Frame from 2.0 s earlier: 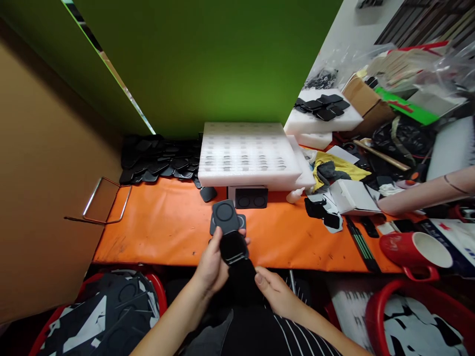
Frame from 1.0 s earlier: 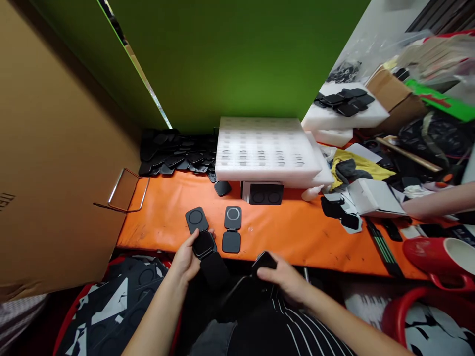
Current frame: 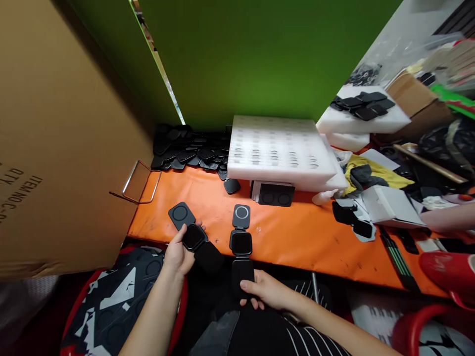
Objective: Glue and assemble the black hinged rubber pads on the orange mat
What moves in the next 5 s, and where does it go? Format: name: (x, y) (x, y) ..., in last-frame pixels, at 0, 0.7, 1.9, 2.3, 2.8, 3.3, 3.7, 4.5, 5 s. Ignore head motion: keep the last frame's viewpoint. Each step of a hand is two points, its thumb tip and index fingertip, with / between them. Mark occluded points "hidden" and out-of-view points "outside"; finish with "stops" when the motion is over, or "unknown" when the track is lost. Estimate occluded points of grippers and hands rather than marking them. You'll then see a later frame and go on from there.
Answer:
black hinged pad assembly with ring: (194, 237) (199, 239) (377, 157) (377, 94) (357, 96) hidden hidden hidden hidden
black hinged rubber pad: (243, 265) (244, 261) (407, 183) (402, 100) (374, 95) hidden hidden hidden hidden
black hinged pad with white ring: (241, 222) (241, 222) (461, 142) (425, 79) (379, 86) hidden hidden hidden hidden
right hand: (239, 282)/(241, 295) (242, 278)/(242, 285) (414, 187)/(390, 198) (391, 102)/(391, 111) (364, 96)/(366, 97) (380, 131)/(384, 127) (258, 237)/(264, 247) (260, 238)/(264, 245) unknown

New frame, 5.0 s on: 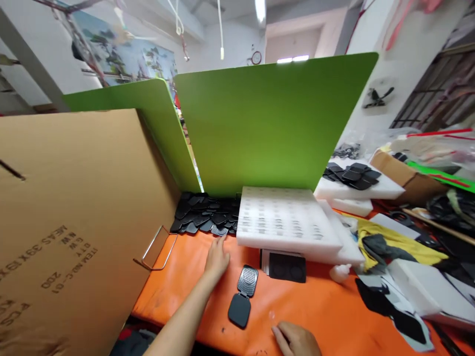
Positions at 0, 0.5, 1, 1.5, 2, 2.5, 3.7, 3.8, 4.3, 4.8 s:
black hinged pad with white dots: hidden hidden (219, 273) (224, 285) (221, 287) (217, 289) (247, 338) (258, 343) (286, 347) (290, 337)
bunch of black rubber pads: (219, 220) (217, 222) (212, 239) (213, 250) stops
slim metal hand tool: hidden hidden hidden hidden outside outside (288, 339) (292, 336) hidden hidden
left hand: (226, 254)/(227, 238) (233, 227)/(239, 222) (206, 272)/(221, 259) (203, 289)/(210, 271) (223, 284)/(204, 266) (218, 299)/(215, 283) (243, 302)/(270, 319) (255, 313)/(278, 328) outside/(288, 327) outside/(289, 320)

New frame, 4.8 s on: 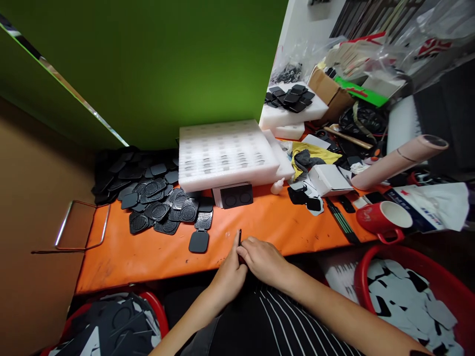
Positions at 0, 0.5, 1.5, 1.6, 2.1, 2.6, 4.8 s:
black hinged pad with white dots: (240, 243) (241, 248) (242, 253) (243, 254) (238, 254) (242, 250) (241, 230)
slim metal hand tool: hidden hidden hidden hidden (249, 247) (260, 253) (270, 243)
left hand: (243, 264)/(238, 234) (241, 271)/(243, 235) (242, 278)/(243, 241) (238, 279)/(245, 243) (244, 257)/(246, 245) (238, 259)/(246, 241) unknown
right hand: (239, 248)/(241, 254) (238, 252)/(245, 259) (247, 239)/(248, 251) (247, 244)/(248, 255) (248, 237)/(248, 250) (246, 235)/(250, 247) (263, 223)/(262, 233)

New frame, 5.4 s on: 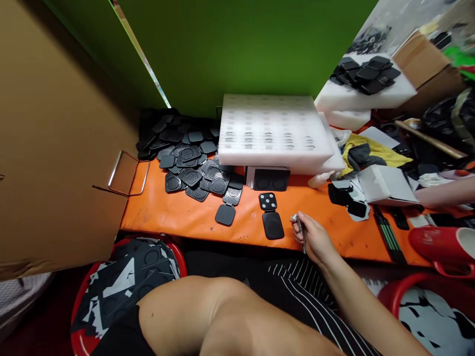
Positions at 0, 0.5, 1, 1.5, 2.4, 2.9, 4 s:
black hinged pad with white dots: (229, 206) (229, 207) (219, 212) (230, 262) (254, 234) (254, 222) (257, 226)
slim metal hand tool: (301, 231) (301, 229) (291, 215) (294, 226) (268, 230) hidden (273, 225)
right hand: (298, 211)/(293, 221) (299, 208)/(290, 216) (296, 212)/(285, 218) (295, 210)/(283, 214) (264, 234)/(266, 236) (266, 224)/(264, 232) (267, 224)/(269, 228)

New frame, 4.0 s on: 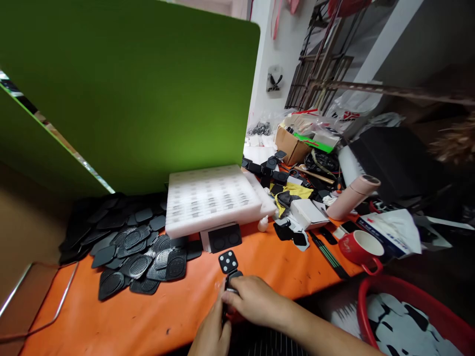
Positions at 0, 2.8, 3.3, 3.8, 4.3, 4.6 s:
black hinged pad with white dots: (226, 297) hidden hidden (204, 309) (214, 319) (205, 296)
slim metal hand tool: (232, 291) hidden hidden (228, 320) (240, 307) (247, 301)

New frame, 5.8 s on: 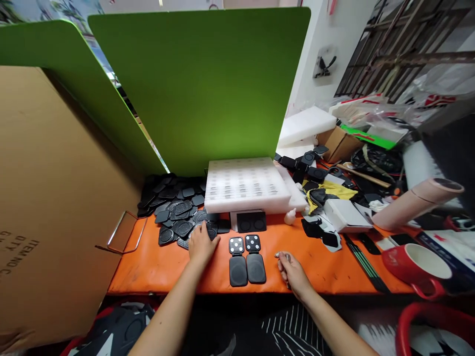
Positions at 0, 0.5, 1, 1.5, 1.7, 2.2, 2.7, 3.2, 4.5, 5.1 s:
black hinged pad with white dots: (208, 231) (206, 249) (254, 277) (241, 258) (247, 259) (254, 257) (253, 254) (251, 260) (243, 269) (236, 269)
slim metal hand tool: (284, 260) (273, 259) (267, 253) (261, 246) (258, 253) (261, 259) (259, 261) (257, 264) hidden (252, 262)
left hand: (216, 235)/(203, 221) (200, 248)/(196, 245) (253, 281)/(262, 288) (240, 248)/(252, 253) (251, 263)/(251, 253) (247, 278)/(254, 250) (251, 281)/(252, 246) (249, 286)/(252, 254) (239, 278)/(245, 261) (237, 266)/(242, 262)
right hand: (280, 251)/(277, 257) (269, 254)/(263, 260) (257, 256)/(254, 255) (264, 247)/(258, 251) (258, 254)/(255, 260) (253, 259)/(255, 262) (252, 256)/(252, 265) (245, 260)/(252, 271) (243, 259)/(251, 276) (248, 248)/(245, 263)

